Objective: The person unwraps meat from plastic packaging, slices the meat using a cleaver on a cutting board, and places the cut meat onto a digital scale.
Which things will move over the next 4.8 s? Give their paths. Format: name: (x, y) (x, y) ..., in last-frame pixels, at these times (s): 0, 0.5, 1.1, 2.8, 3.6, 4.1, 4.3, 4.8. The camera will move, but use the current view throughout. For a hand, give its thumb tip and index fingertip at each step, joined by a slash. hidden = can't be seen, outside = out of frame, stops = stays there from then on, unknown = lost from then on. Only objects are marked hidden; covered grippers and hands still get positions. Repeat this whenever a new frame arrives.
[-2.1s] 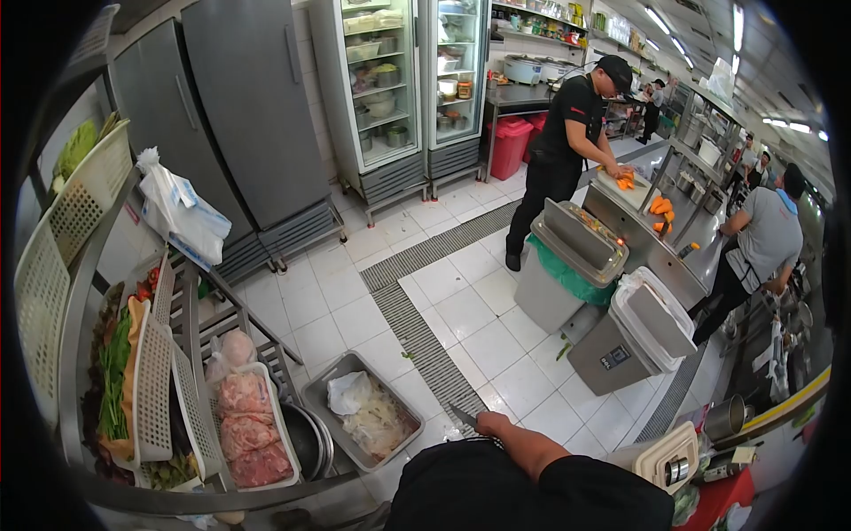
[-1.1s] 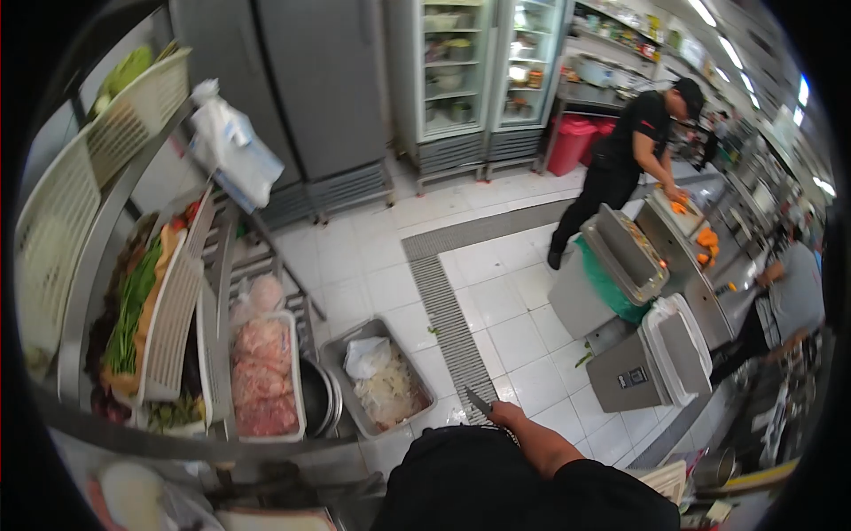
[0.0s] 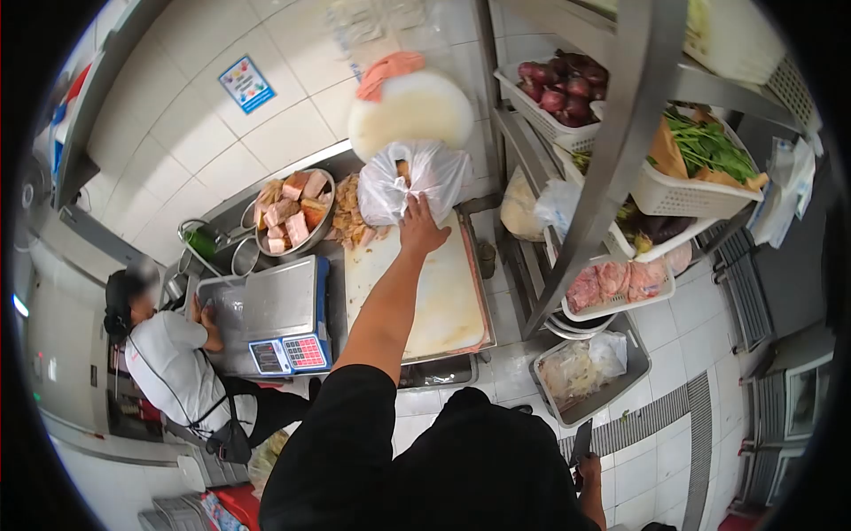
steel cleaver with brown handle: (582, 445) (569, 436) (553, 431) (504, 482) (502, 490) (504, 488) (503, 492) (545, 448)
left hand: (447, 227)/(417, 190) (447, 239)/(433, 217) (443, 318)/(441, 302) (438, 243)/(429, 228) (425, 186)/(410, 170) (421, 192)/(412, 176) stops
right hand: (578, 455)/(579, 455) (565, 445)/(568, 447) (549, 442)/(549, 445) (490, 492)/(487, 492) (492, 495)/(484, 501) (493, 496)/(489, 498) (491, 500)/(485, 501) (529, 477)/(530, 481)

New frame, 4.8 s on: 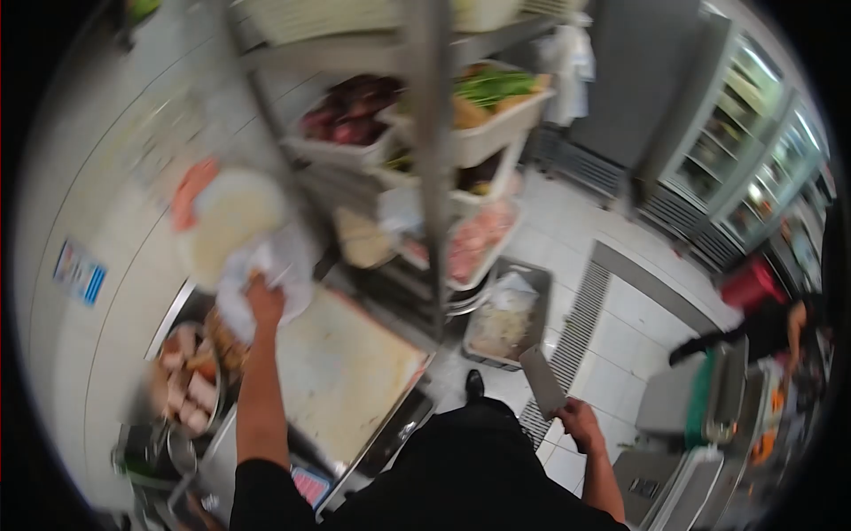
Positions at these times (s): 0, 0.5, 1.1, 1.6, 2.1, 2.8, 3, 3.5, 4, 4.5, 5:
steel cleaver with brown handle: (543, 382) (349, 284) (273, 270) (273, 305) (243, 328) (349, 318) (345, 323) (426, 333) (563, 374) (598, 366) (616, 375)
knotted scrap of white plastic: hidden hidden hidden (224, 271) (167, 273) outside (379, 486) (405, 467) (426, 425) (507, 354) (522, 321)
left hand: (276, 285)/(263, 272) (242, 264)/(240, 257) (233, 256)/(234, 257) (204, 260)/(202, 259) (144, 275)/(146, 273) outside (367, 498)/(367, 497) (390, 470)/(388, 471) (418, 432)/(413, 432) (504, 353)/(500, 356) (520, 322)/(516, 325)
right hand: (556, 408)/(560, 411) (371, 313)/(377, 313) (287, 286)/(294, 287) (286, 318)/(289, 318) (269, 345)/(276, 344) (372, 331)/(380, 329) (370, 336)/(377, 334) (451, 352)/(462, 349) (575, 385)/(579, 386) (605, 378)/(606, 383) (620, 387)/(620, 391)

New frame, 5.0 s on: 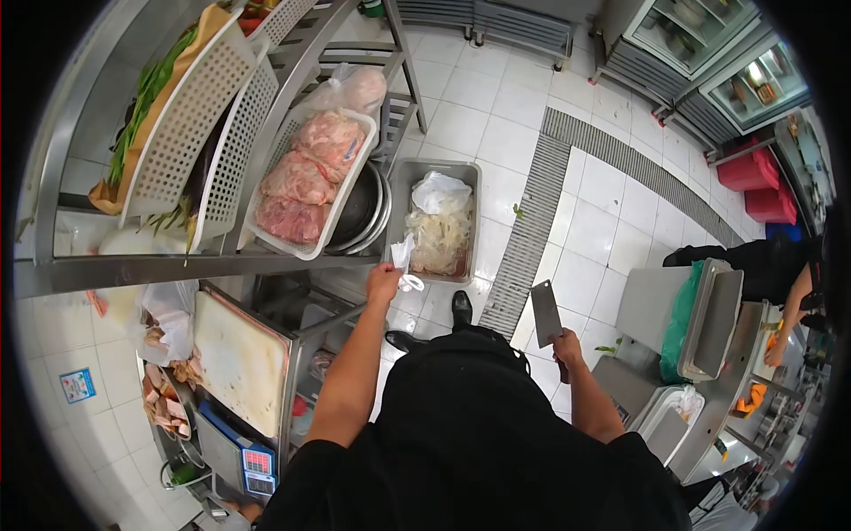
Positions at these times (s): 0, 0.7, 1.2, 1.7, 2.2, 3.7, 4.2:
steel cleaver with brown handle: (547, 315) (541, 319) (527, 350) (491, 385) (494, 371) (494, 362) (493, 362)
left hand: (400, 266)/(398, 269) (406, 310)/(403, 296) (293, 302)/(286, 293) (309, 319)/(303, 317) (296, 329)/(291, 324) (297, 324)/(292, 321) (298, 323)/(292, 323)
right hand: (550, 333)/(552, 335) (542, 344)/(543, 337) (528, 366)/(528, 371) (486, 399)/(488, 404) (492, 385)/(493, 388) stops

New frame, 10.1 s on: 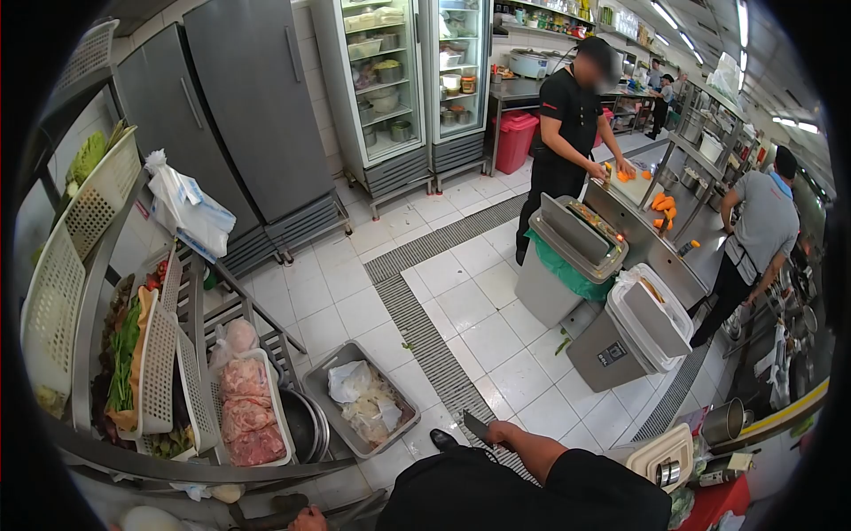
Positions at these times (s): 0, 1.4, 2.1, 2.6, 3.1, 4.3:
steel cleaver with brown handle: (477, 426) (471, 426) (430, 439) (425, 440) (420, 440) (374, 437)
left hand: (313, 505)/(311, 513) (305, 503)/(305, 506) outside unknown
right hand: (488, 436)/(490, 439) (487, 431)/(488, 431) (444, 441)/(452, 440) unknown

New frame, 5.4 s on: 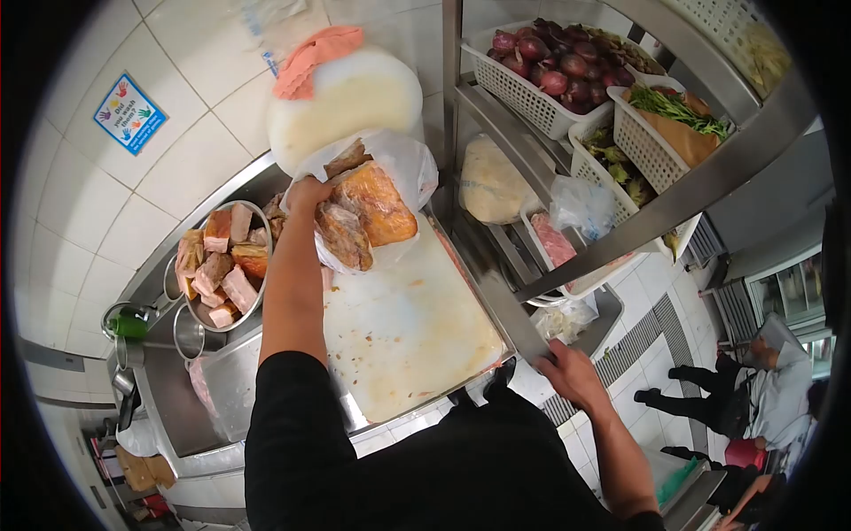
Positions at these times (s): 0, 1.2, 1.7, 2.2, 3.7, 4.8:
steel cleaver with brown handle: (513, 320) (504, 301) (521, 309) (530, 309) (477, 316) (447, 322)
plastic-wrapped slab of browned pork: (342, 235) (416, 330) (424, 332) (427, 329) (421, 335) (394, 333)
left hand: (330, 177)/(319, 177) (429, 342)/(422, 333) (458, 348)/(456, 339) (424, 320)/(422, 312) (402, 338)/(382, 330) (332, 349)/(335, 342)
right hand: (540, 359)/(549, 350) (525, 338)/(533, 333) (541, 346)/(550, 344) (553, 343)/(559, 343) (507, 343)/(510, 338) (476, 345)/(480, 340)

